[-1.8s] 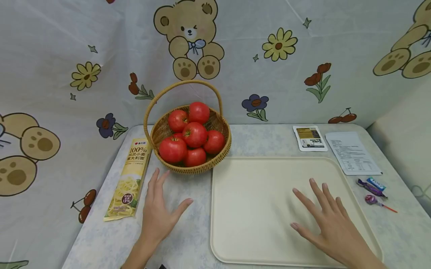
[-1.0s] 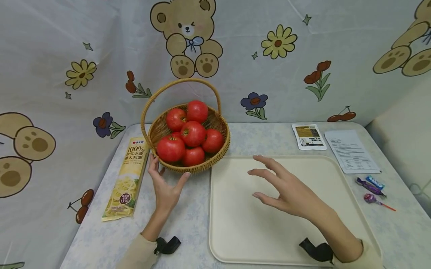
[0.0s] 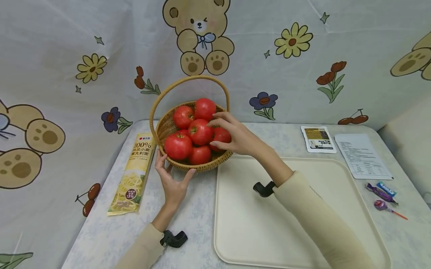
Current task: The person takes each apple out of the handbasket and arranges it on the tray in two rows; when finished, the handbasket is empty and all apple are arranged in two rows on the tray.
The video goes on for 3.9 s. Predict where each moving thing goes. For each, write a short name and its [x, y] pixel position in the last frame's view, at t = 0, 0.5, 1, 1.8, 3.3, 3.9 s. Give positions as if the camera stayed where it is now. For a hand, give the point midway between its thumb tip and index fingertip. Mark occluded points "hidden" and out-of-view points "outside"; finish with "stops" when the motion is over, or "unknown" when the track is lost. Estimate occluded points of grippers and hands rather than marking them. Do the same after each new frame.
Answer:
red apple: [201, 132] [200, 132] [199, 132] [208, 131] [246, 172] [245, 173]
right hand: [213, 136] [199, 135] [198, 136] [208, 135] [250, 174] [249, 175]

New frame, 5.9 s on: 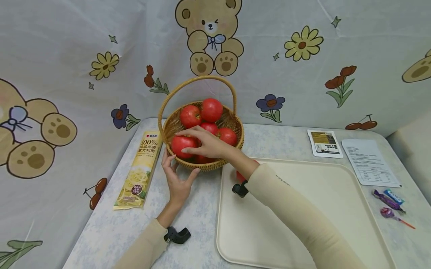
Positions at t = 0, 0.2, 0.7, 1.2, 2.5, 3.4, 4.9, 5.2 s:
red apple: [184, 146] [184, 146] [187, 143] [208, 136] [279, 166] [281, 174] stops
right hand: [181, 144] [182, 144] [185, 142] [207, 139] [281, 171] [282, 182] [230, 139] [222, 138]

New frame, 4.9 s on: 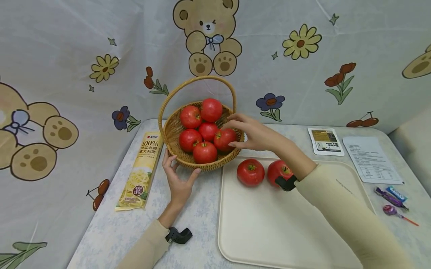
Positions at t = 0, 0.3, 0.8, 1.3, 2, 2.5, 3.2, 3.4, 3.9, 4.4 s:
red apple: [225, 140] [224, 139] [222, 139] [222, 139] [221, 129] [239, 130] [294, 151] [308, 158] [315, 177] [317, 178]
right hand: [230, 139] [222, 138] [219, 144] [223, 145] [221, 134] [240, 136] [296, 158] [308, 164] [315, 181] [316, 181]

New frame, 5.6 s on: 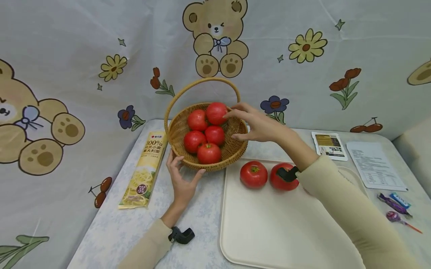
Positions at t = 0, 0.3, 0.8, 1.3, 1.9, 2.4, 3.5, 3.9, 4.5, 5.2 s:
red apple: [217, 114] [216, 114] [215, 114] [214, 115] [218, 122] [268, 130] [356, 187] [359, 184] stops
right hand: [232, 129] [216, 120] [211, 118] [212, 119] [214, 123] [270, 134] [361, 188] [355, 171] [249, 150] [206, 156]

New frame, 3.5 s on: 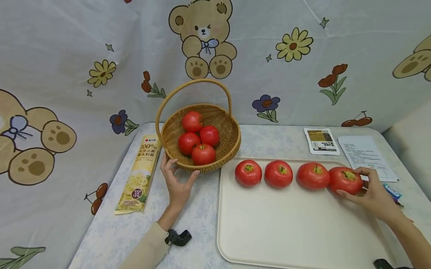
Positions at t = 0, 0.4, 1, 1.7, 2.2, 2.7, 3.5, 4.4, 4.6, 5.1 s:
red apple: [203, 155] [203, 155] [203, 155] [201, 155] [201, 153] [225, 139] [253, 203] stops
right hand: [351, 182] [345, 166] [239, 150] [199, 157] [200, 157] [222, 143] [253, 215] [241, 174] [226, 150] [211, 144]

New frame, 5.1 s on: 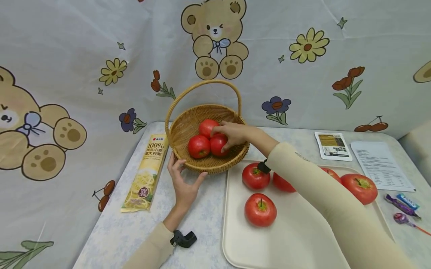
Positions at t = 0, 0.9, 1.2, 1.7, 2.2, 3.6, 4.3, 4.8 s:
red apple: [220, 144] [227, 134] [257, 142] [305, 210] [299, 214] stops
red apple: [199, 146] [199, 146] [199, 146] [199, 146] [199, 146] [209, 148] [211, 148] [235, 137]
right hand: [219, 145] [225, 136] [255, 145] [299, 214] [290, 221] [205, 142] [207, 152] [227, 140]

